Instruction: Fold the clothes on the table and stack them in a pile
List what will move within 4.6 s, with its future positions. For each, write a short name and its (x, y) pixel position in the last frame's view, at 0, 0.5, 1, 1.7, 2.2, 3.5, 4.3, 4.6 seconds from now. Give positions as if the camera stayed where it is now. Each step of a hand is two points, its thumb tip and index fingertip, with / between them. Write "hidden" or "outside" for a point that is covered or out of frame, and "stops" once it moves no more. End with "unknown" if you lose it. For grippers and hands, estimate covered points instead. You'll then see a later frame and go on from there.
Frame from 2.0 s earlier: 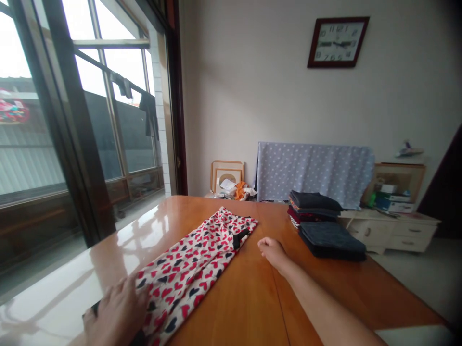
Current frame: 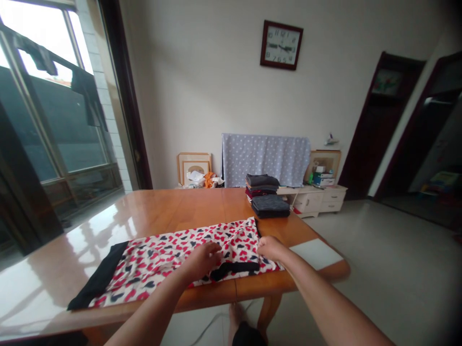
heart-patterned shirt with black trim: (177, 259) (183, 257) (194, 259) (194, 261) (194, 260) (183, 258) (186, 256) (181, 258)
left hand: (223, 253)/(224, 253) (226, 235)/(224, 239) (204, 203)/(202, 206) (206, 240)/(210, 233) (211, 241)/(211, 245) (213, 233)/(211, 235) (230, 257)/(232, 240) (230, 266)/(232, 240)
right hand: (259, 253)/(261, 254) (242, 216)/(243, 217) (252, 230)/(252, 229) (258, 233)/(254, 229) (263, 241)/(259, 239) (254, 231)/(254, 234) (263, 223)/(262, 228) (256, 246)/(253, 236)

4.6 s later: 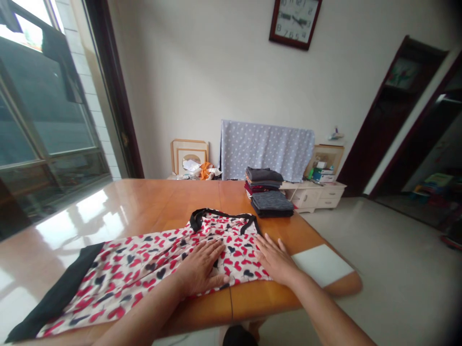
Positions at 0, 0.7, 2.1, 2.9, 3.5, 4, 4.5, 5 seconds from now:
heart-patterned shirt with black trim: (166, 269) (172, 265) (174, 269) (179, 255) (176, 267) stops
left hand: (226, 281)/(228, 247) (213, 274)/(214, 250) (190, 220)/(183, 221) (205, 199)/(204, 200) (200, 229)/(200, 229) (206, 239)/(204, 220) (195, 232)/(194, 231) (196, 242)/(194, 240)
right hand: (256, 255)/(253, 241) (236, 259)/(238, 241) (240, 213)/(237, 214) (226, 201)/(216, 215) (236, 215)/(237, 208) (234, 215)/(227, 209) (242, 214)/(238, 212) (244, 224)/(240, 220)

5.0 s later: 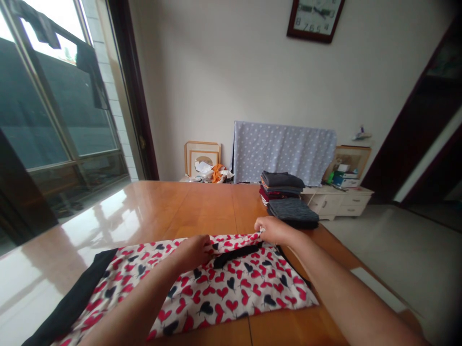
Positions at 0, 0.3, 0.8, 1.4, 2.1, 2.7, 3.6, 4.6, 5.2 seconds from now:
heart-patterned shirt with black trim: (188, 286) (189, 286) (173, 286) (187, 289) (191, 298) (185, 295) (199, 304) (196, 299) (200, 292)
left hand: (209, 255)/(207, 252) (209, 241)/(207, 242) (197, 283)/(205, 271) (164, 296)/(164, 298) (137, 298)/(143, 297) (125, 317)/(133, 309) outside/(70, 333) (76, 283)/(88, 277) (102, 275)/(108, 261)
right hand: (262, 237)/(258, 232) (266, 221)/(263, 220) (294, 285)/(283, 274) (290, 285)/(281, 275) (297, 277)/(288, 267) (307, 306)/(293, 292) (161, 340)/(158, 337) (156, 325)/(150, 319) (175, 292)/(173, 285)

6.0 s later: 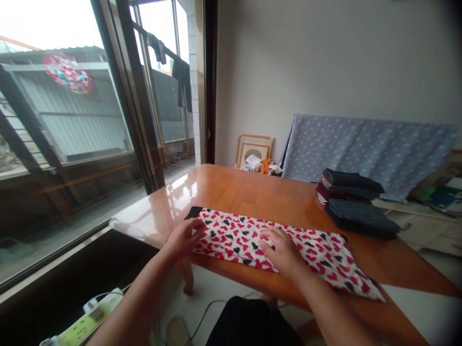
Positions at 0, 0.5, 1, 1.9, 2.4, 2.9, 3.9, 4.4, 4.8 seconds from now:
heart-patterned shirt with black trim: (263, 245) (265, 248) (266, 246) (268, 249) (257, 245) (257, 242) (245, 235) (256, 236) (271, 237)
left hand: (203, 230)/(205, 228) (205, 249)/(205, 246) unknown
right hand: (263, 242)/(260, 237) (243, 250)/(244, 253) (235, 246)/(237, 249) (235, 249)/(236, 259) (262, 245)/(256, 236) (283, 269)/(275, 255) (362, 260)/(352, 252) (389, 278)/(380, 280) (391, 278)/(380, 280)

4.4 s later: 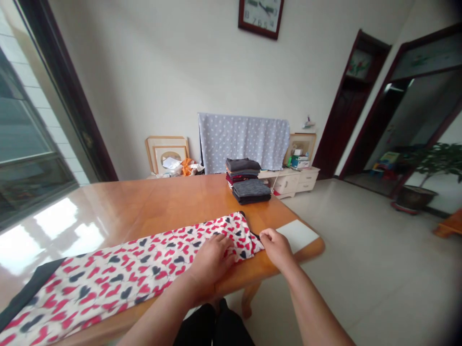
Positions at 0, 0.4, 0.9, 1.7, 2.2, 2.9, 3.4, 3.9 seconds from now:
heart-patterned shirt with black trim: (148, 265) (166, 257) (161, 259) (138, 271) (111, 284) (109, 286) (111, 286) (118, 286)
left hand: (233, 255)/(232, 252) (241, 232)/(240, 239) (250, 245)/(251, 256) (234, 252)/(235, 249) (148, 240)/(156, 238) (149, 242)/(160, 242) (135, 250)/(143, 247) (136, 267)/(144, 261)
right hand: (263, 235)/(261, 239) (264, 235)/(261, 240) (261, 233)/(260, 238) (239, 235)/(238, 233) (200, 235)/(196, 221) (188, 237)/(184, 233) (168, 258)/(173, 242) (205, 242)/(214, 249)

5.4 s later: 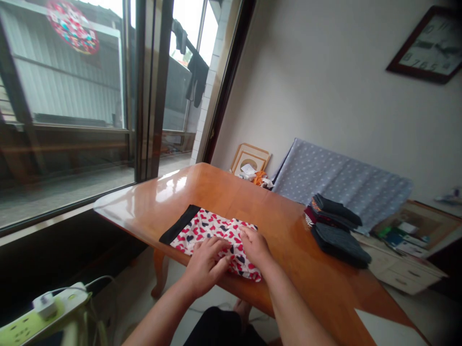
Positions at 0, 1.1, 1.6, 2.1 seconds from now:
heart-patterned shirt with black trim: (213, 241) (219, 241) (233, 243) (249, 248)
left hand: (231, 257)/(235, 252) (194, 226)/(184, 225) (228, 214)/(224, 213) (251, 221)/(245, 225)
right hand: (242, 232)/(237, 227) (228, 247)/(232, 231) (252, 231)/(247, 225) unknown

